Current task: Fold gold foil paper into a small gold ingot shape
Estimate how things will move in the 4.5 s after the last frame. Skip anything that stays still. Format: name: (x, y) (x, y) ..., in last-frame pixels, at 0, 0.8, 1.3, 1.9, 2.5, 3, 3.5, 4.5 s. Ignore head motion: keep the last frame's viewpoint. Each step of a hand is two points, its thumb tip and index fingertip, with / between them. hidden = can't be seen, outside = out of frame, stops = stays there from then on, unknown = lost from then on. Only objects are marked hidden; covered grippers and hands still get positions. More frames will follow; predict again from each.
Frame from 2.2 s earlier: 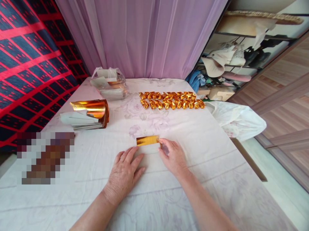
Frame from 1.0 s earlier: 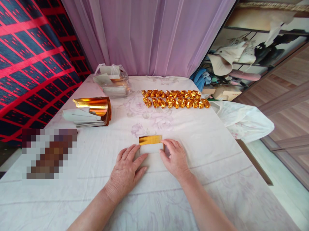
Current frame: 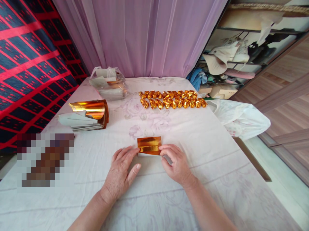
gold foil paper sheet with white backing: (150, 146) (150, 151) (150, 151) (151, 151) (143, 150) (145, 150) (145, 156) (151, 149)
left hand: (138, 164)/(140, 151) (139, 165)/(142, 163) (139, 165)/(142, 162) (140, 167)/(142, 160) (147, 174)/(148, 155) (142, 169)/(142, 155) (134, 158)/(133, 157) (149, 175)/(147, 155)
right hand: (164, 157)/(160, 157) (164, 150)/(161, 146) (163, 150)/(160, 141) (164, 147)/(164, 145) (158, 153)/(156, 151) (154, 161)/(145, 156) (162, 151)/(163, 144) (160, 147)/(160, 139)

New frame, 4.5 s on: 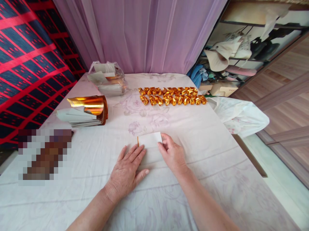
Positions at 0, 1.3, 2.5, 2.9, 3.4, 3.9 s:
left hand: (148, 170)/(147, 151) (144, 164)/(146, 151) (139, 156)/(140, 156) (142, 159)/(146, 147) (154, 173)/(154, 157) (154, 175)/(153, 156)
right hand: (160, 143)/(160, 136) (168, 154)/(156, 149) (160, 148)/(159, 153) (159, 147)/(160, 153) stops

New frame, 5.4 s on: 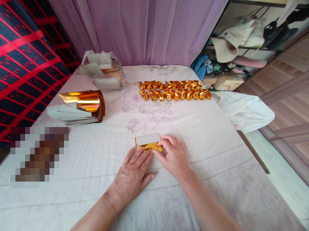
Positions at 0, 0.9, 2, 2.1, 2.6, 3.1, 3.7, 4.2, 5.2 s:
left hand: (154, 174)/(153, 155) (156, 173)/(154, 155) (143, 174)/(144, 156) (141, 174)/(142, 157) (137, 171)/(138, 157) (148, 170)/(146, 152) (147, 170)/(147, 152) (147, 171)/(145, 155) (141, 170)/(141, 157)
right hand: (156, 149)/(158, 146) (163, 147)/(158, 146) (162, 148)/(159, 146) (162, 148)/(159, 146) (162, 148)/(159, 146) (163, 146)/(159, 145) (150, 151)/(148, 153) (156, 150)/(153, 149) (168, 144)/(163, 145)

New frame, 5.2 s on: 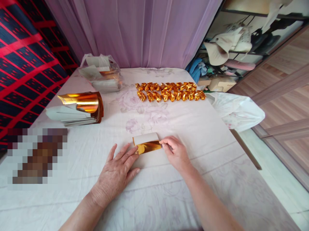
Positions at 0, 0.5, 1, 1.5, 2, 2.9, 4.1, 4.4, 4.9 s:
left hand: (139, 168)/(139, 156) (140, 168)/(139, 155) (140, 169)/(140, 156) (142, 169)/(142, 155) (143, 168)/(143, 153) (156, 157)/(151, 142) (143, 163)/(140, 147) (152, 161)/(147, 144) (143, 167)/(141, 148)
right hand: (166, 143)/(160, 144) (143, 164)/(141, 147) (150, 159)/(152, 141) (156, 151)/(160, 134) (148, 159)/(147, 143) (155, 154)/(153, 140) (153, 152)/(150, 140) stops

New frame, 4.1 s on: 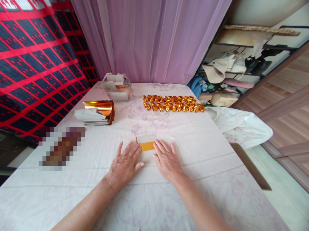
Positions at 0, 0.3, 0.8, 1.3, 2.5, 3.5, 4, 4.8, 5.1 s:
left hand: (143, 162)/(142, 149) (152, 160)/(148, 146) (143, 166)/(143, 149) (140, 159)/(143, 151) (144, 153)/(144, 152) (140, 151)/(141, 152) (139, 154)/(142, 150) (139, 158)/(145, 152) (139, 158)/(145, 151)
right hand: (153, 154)/(152, 144) (154, 154)/(152, 144) (154, 154)/(152, 144) (156, 153)/(153, 144) (146, 154)/(146, 154) (149, 151)/(149, 154) stops

